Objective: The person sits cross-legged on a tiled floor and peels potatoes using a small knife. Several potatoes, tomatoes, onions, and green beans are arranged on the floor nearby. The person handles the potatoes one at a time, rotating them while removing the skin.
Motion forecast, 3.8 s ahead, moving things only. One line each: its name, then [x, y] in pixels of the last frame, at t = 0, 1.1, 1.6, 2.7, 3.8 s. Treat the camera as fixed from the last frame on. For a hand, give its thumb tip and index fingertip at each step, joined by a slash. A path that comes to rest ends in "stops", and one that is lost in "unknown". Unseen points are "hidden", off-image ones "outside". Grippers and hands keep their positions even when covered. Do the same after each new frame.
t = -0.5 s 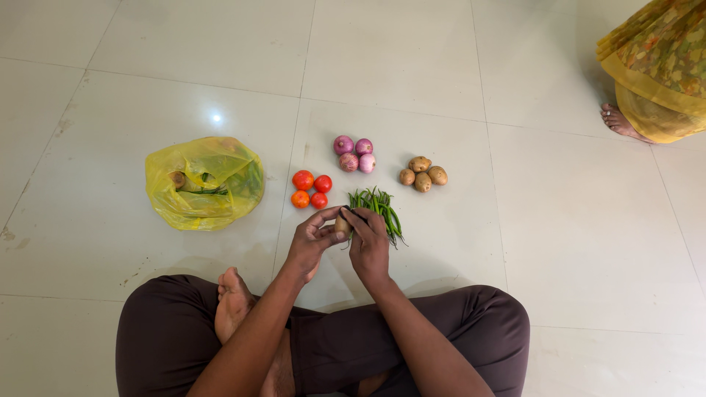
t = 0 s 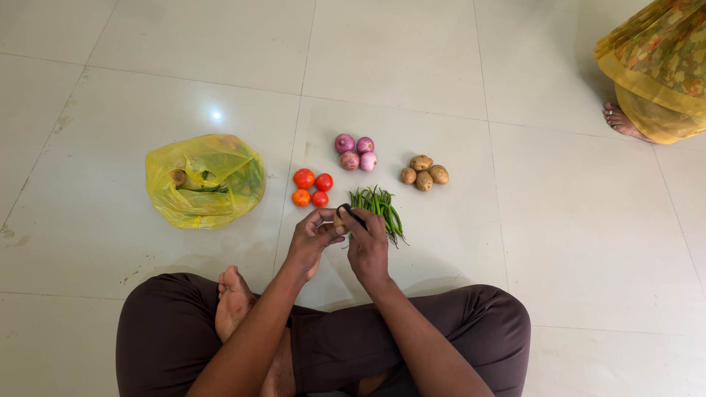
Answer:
small brown potato: [340, 222] [340, 219] [346, 221] [337, 225] [332, 209]
left hand: [343, 229]/[341, 213] [336, 223]/[335, 209] [343, 234]/[338, 205] [339, 234]/[337, 206] [331, 220]/[331, 204]

